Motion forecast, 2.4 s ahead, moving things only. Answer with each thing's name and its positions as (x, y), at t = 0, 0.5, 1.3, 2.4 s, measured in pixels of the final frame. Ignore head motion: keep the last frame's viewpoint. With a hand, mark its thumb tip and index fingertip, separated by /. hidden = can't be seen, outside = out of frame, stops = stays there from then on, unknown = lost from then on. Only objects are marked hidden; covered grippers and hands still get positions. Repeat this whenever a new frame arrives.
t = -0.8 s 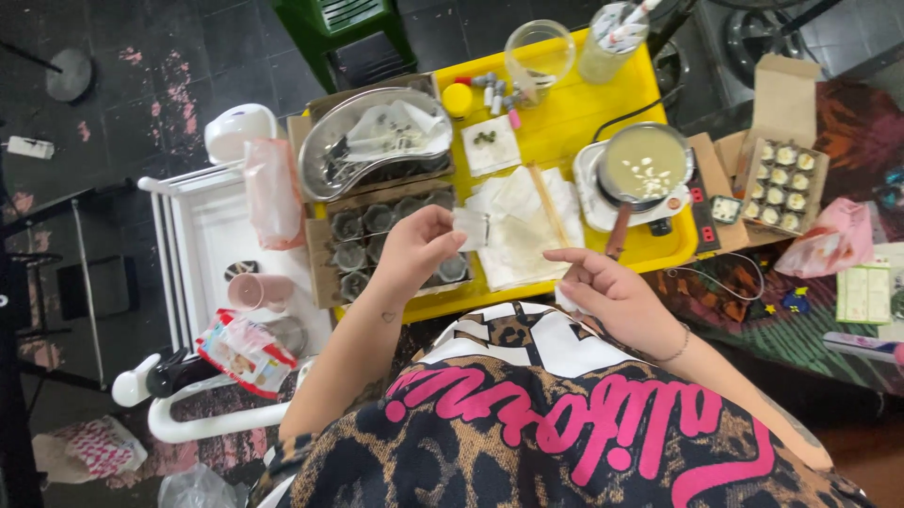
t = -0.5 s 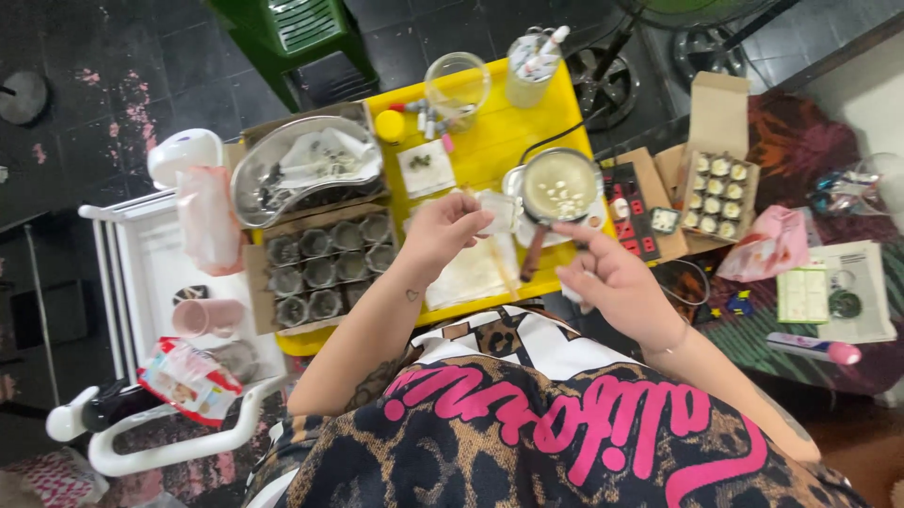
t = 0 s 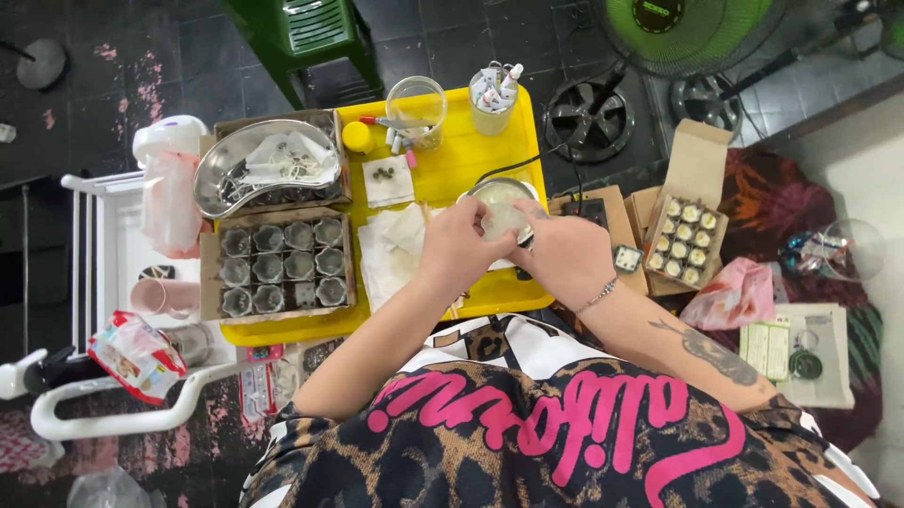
small clear plastic cup: (500, 219) (492, 214) (480, 214) (491, 219)
left hand: (516, 235)/(483, 223) (511, 229)/(487, 198) (488, 208)/(470, 214) (502, 225)/(481, 215)
right hand: (499, 245)/(519, 202) (506, 232)/(497, 198) (488, 273)/(508, 197) (496, 266)/(509, 202)

